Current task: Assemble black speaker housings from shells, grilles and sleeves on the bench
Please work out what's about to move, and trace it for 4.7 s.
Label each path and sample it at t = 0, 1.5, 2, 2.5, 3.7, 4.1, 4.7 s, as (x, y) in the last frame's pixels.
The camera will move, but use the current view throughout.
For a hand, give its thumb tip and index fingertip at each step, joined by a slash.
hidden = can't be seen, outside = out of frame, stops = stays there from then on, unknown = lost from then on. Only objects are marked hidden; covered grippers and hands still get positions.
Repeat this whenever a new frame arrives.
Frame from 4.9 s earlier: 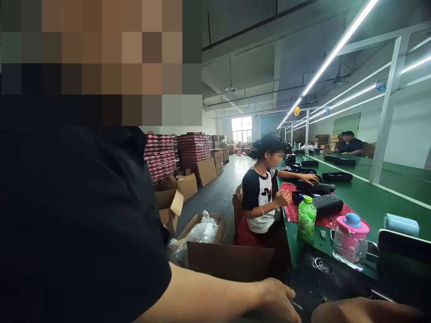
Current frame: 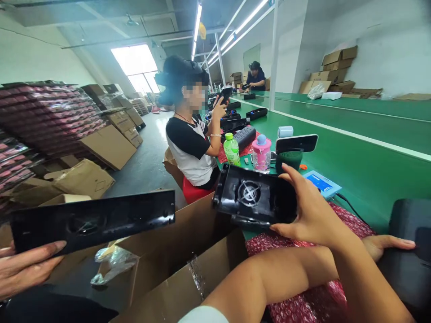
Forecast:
black speaker housing with curved sleeve: (412, 256) hidden hidden hidden outside outside outside
black shell panel with two grilles: (256, 197) (325, 153) (267, 173) (255, 179) hidden hidden hidden
right hand: (273, 220)/(284, 164) (314, 193)/(375, 133) (270, 184)/(267, 158) (260, 188)/(257, 169) (377, 206)/(359, 183) outside outside

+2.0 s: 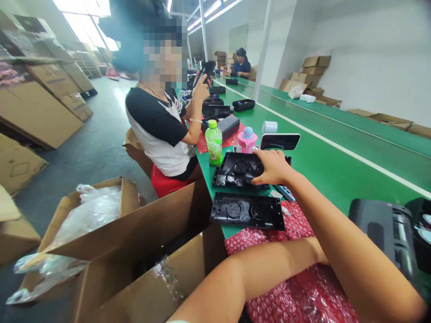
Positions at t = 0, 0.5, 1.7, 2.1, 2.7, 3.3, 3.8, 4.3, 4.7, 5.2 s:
black speaker housing with curved sleeve: hidden hidden (375, 263) (396, 270) (396, 262) (389, 257) stops
black shell panel with two grilles: (251, 170) (237, 175) hidden hidden hidden hidden hidden hidden hidden hidden
right hand: (253, 182)/(252, 154) (242, 185)/(239, 164) (355, 213)/(342, 191) (430, 259)/(430, 232) (419, 274)/outside (396, 272)/outside (405, 275)/outside (399, 271)/outside (405, 275)/outside (406, 276)/outside

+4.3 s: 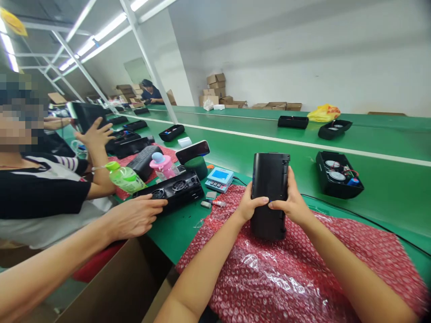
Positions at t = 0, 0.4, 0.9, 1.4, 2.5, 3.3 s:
left hand: (268, 200)/(261, 183) (267, 198)/(260, 181) (267, 199)/(261, 181) (268, 199)/(261, 181) (280, 210)/(257, 174) (278, 206)/(260, 175)
right hand: (269, 201)/(288, 167) (269, 201)/(287, 166) (270, 202)/(288, 167) (270, 197)/(287, 166) (275, 189)/(288, 167) (282, 183)/(289, 167)

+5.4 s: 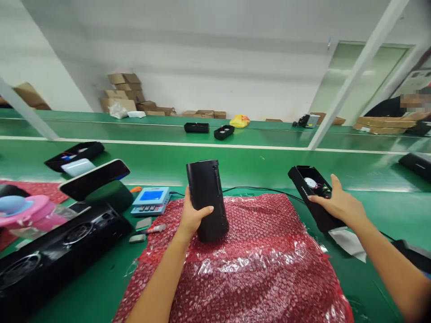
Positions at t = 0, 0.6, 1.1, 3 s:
open black speaker body with drivers: hidden (318, 220) (310, 206) (310, 206)
left hand: (214, 206)/(194, 184) (214, 207)/(194, 184) (214, 209)/(192, 185) (202, 201)/(194, 190)

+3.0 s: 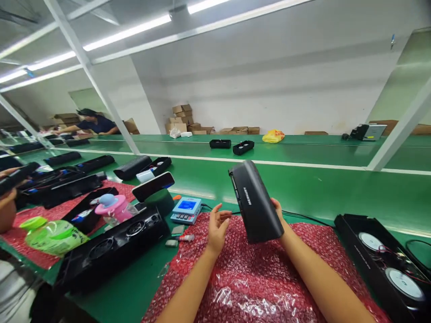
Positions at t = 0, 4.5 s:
left hand: (228, 221)/(222, 207) outside/(171, 268)

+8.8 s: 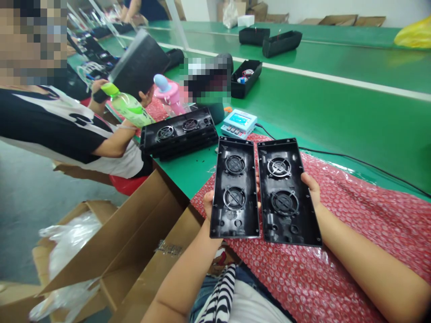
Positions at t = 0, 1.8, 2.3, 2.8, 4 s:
black shell panel with two grilles: hidden hidden (242, 192) (258, 226) (271, 228)
black shell panel with two grilles: (286, 190) (291, 193) (299, 192) (302, 203) (278, 221)
right hand: (301, 175)/(267, 179) (324, 192)/(268, 189) (341, 196)/(269, 178) (337, 190)/(275, 191) (287, 181)/(259, 202)

